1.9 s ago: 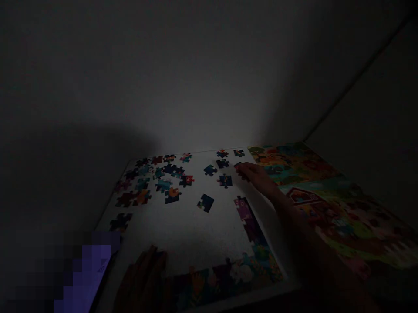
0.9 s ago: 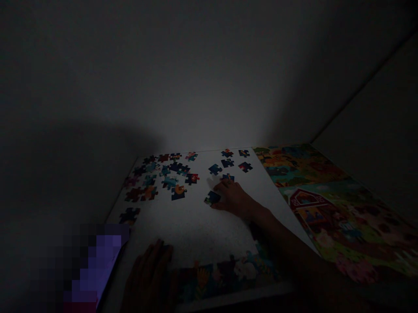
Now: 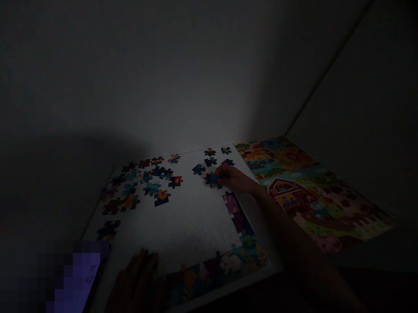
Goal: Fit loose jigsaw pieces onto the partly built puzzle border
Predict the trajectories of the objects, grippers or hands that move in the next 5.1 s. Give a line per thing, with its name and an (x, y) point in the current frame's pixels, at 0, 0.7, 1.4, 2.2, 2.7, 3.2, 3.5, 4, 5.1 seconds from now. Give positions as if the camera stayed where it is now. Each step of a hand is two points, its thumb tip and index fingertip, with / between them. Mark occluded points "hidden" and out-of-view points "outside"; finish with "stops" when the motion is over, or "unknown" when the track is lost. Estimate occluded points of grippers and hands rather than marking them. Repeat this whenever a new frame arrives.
dark blue corner jigsaw piece: (213, 179) (225, 186) stops
left hand: (154, 281)/(156, 257) (155, 283)/(158, 257) (153, 285)/(156, 258) (154, 284)/(159, 259) (159, 282)/(157, 260) (159, 284)/(155, 259) (156, 292)/(146, 266) (158, 295)/(146, 265) (148, 284)/(146, 256)
right hand: (218, 182)/(217, 177) (227, 187)/(224, 182) (226, 186)/(222, 183) (225, 187)/(220, 185) (216, 188)/(213, 181) (232, 215)/(229, 197) (245, 248)/(240, 221) (245, 250)/(241, 227) (245, 239)/(240, 224)

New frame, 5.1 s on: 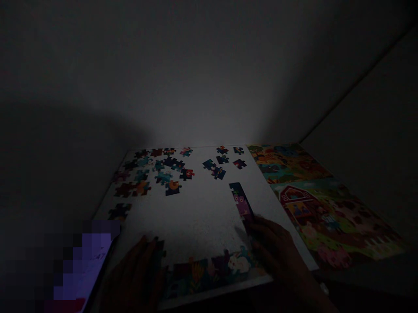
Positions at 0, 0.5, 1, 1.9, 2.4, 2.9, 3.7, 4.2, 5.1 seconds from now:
blue jigsaw piece with yellow specks: (218, 173) (218, 173) (218, 173) (217, 180) (217, 187) (214, 188) (215, 192) (227, 188) (228, 189)
left hand: (155, 268)/(155, 241) (150, 266)/(152, 241) (180, 240)/(184, 221) (202, 196)/(217, 185) (209, 187)/(220, 185) (215, 189)/(216, 185) (216, 198)/(217, 189) (228, 195)/(228, 185) (230, 196)/(228, 186)
right hand: (254, 240)/(249, 225) (242, 166)/(239, 166) (246, 165)/(241, 163) (238, 171)/(232, 168) (237, 171)/(231, 169) (236, 175)/(231, 173) (239, 193)/(231, 183) stops

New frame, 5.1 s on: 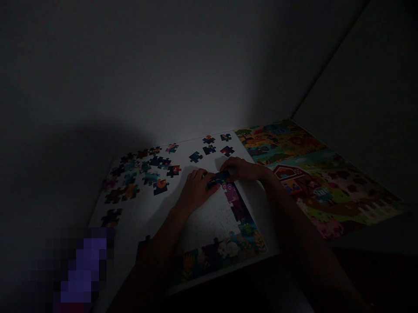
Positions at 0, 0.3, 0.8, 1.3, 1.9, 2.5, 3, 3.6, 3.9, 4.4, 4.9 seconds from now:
left hand: (218, 185)/(215, 176) (217, 185)/(217, 176) (214, 183)/(214, 172) (193, 175)/(199, 168) (188, 176)/(192, 168) stops
right hand: (228, 181)/(220, 172) (227, 181)/(220, 172) (221, 173)/(219, 171) (219, 168)/(220, 169) (220, 166)/(221, 167) (225, 160)/(223, 159) (232, 157)/(227, 154) (222, 144)/(222, 138) (224, 145)/(224, 143) (223, 146)/(228, 142) (225, 139)/(232, 139)

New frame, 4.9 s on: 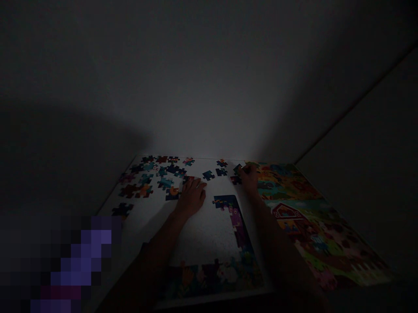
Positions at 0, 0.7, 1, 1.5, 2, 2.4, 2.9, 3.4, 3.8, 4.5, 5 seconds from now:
dark blue jigsaw piece with orange streaks: (238, 170) (214, 183) (210, 187) (209, 189) (208, 196) (208, 202) stops
left hand: (202, 191)/(206, 185) (207, 192)/(207, 181) (211, 195)/(211, 181) (210, 197)/(213, 186) (211, 199)/(214, 192) (210, 207)/(215, 200) stops
right hand: (239, 167)/(244, 168) (216, 180)/(220, 178) (212, 183)/(215, 182) (212, 187)/(214, 184) (218, 204)/(218, 196) stops

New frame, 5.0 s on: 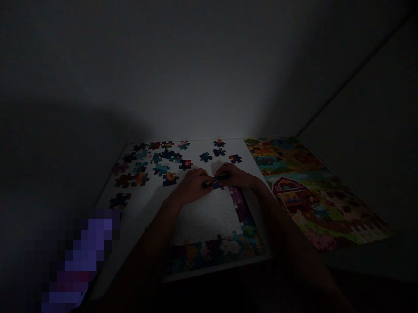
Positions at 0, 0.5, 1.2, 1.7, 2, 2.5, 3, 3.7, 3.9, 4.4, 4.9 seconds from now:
left hand: (211, 188)/(214, 181) (211, 188)/(214, 182) (197, 158)/(202, 155) (68, 122)/(96, 110) (162, 155)/(167, 151) (171, 170)/(177, 165) (174, 171)/(178, 166) (174, 173)/(178, 166) (174, 173)/(177, 165) (179, 176)/(183, 168) (163, 172)/(168, 164)
right hand: (219, 184)/(215, 178) (218, 185)/(215, 178) (234, 157)/(235, 157) (238, 157)/(236, 156) (238, 157)/(237, 156) (242, 159)/(239, 154) (238, 159)/(235, 155) (236, 159)/(235, 156) (236, 159)/(234, 157) stops

